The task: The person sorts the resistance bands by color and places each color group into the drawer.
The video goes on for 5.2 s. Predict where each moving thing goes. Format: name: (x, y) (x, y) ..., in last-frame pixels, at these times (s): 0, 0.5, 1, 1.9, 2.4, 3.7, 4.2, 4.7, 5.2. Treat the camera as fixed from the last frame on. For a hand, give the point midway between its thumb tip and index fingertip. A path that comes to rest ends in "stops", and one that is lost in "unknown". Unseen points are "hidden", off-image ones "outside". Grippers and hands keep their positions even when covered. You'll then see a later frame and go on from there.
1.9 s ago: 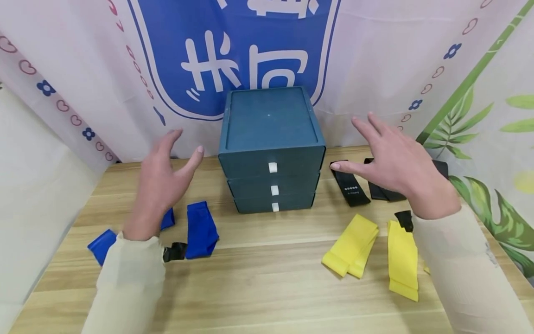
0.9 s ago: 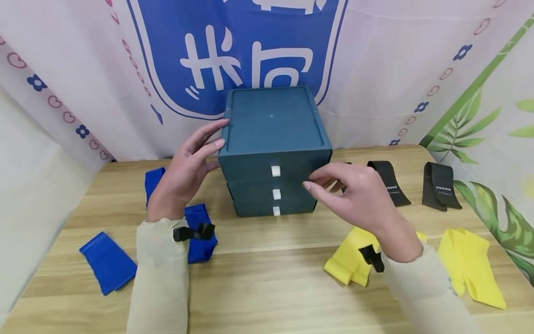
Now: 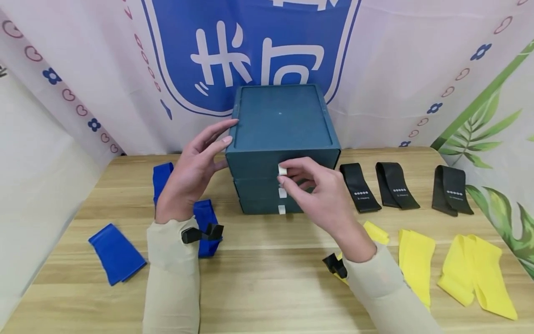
teal top drawer with white tab: (282, 166) (284, 178) (286, 196) (289, 211) stops
yellow resistance band: (372, 235) (372, 235) (372, 235) (372, 235) (372, 235) (369, 246) (388, 199) (377, 124) (274, 152)
right hand: (272, 174) (275, 188) (277, 212) (293, 234) (358, 223) (369, 223) (390, 182) (382, 102) (264, 132)

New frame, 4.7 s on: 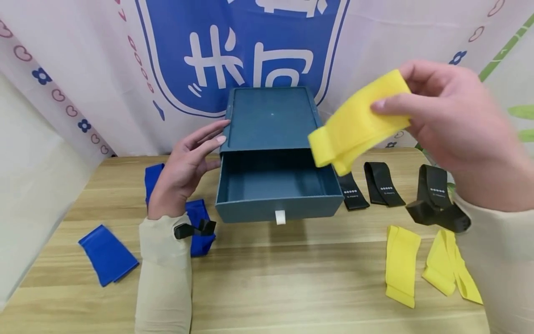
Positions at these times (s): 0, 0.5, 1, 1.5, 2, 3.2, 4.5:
yellow resistance band: (360, 122) (267, 149) (246, 174) (272, 178) (275, 179) stops
right hand: (366, 104) (257, 131) (243, 161) (281, 160) (291, 161) (379, 180) (393, 233)

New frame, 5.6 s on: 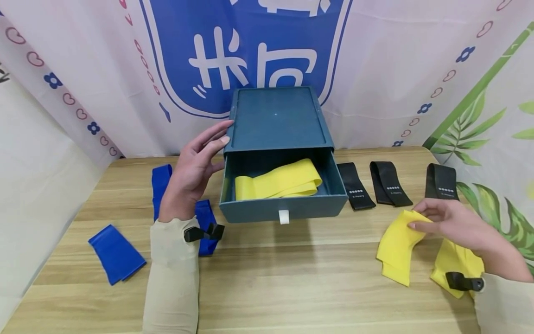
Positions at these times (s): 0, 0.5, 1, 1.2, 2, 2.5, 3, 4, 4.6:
yellow resistance band: (400, 245) (403, 223) (410, 195) (401, 168) (287, 128) (243, 151) (258, 167) (279, 182) (284, 179)
right hand: (400, 222) (407, 209) (417, 184) (417, 158) (291, 111) (242, 134) (263, 147) (293, 158) (314, 151)

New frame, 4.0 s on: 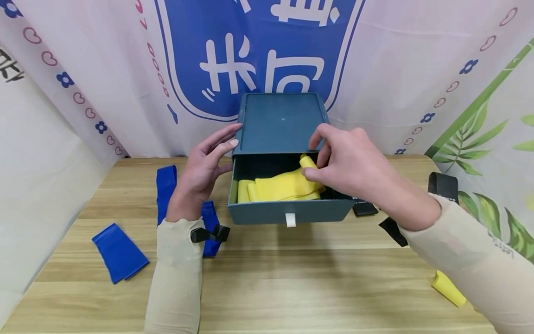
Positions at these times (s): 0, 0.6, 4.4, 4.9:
yellow resistance band: (449, 289) (449, 289) (462, 260) (445, 245)
right hand: (300, 162) (321, 155) (455, 232) (441, 222)

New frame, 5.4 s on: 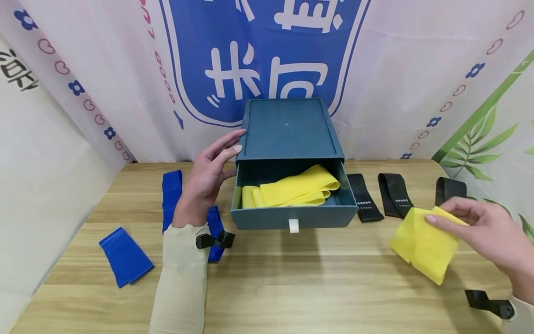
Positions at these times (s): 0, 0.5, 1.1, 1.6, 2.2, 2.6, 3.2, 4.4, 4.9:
yellow resistance band: (428, 241) (412, 199) (344, 154) (279, 156) (269, 158) (263, 162) (280, 177) (293, 184) (293, 186)
right hand: (423, 219) (413, 172) (346, 118) (278, 126) (267, 132) (263, 136) (287, 157) (309, 182) (309, 179)

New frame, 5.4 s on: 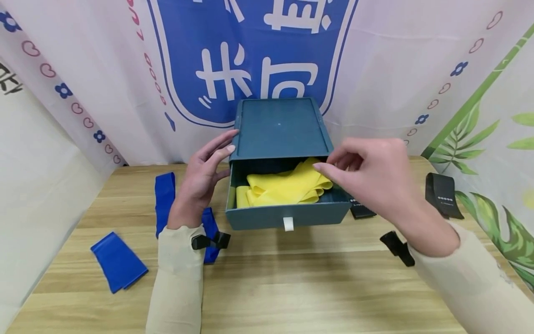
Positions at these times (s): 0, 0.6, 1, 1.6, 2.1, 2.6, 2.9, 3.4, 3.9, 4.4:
teal top drawer with white tab: (289, 214) (289, 214) (287, 211) (283, 182) (282, 170) stops
teal middle drawer with white tab: hidden hidden hidden (277, 195) (277, 195) (277, 195) (283, 193) (281, 204) (284, 217) (287, 221)
right hand: (315, 170) (285, 231) (275, 227) (270, 194) (270, 178) (277, 197) (270, 205) (273, 218) (277, 237) (278, 243)

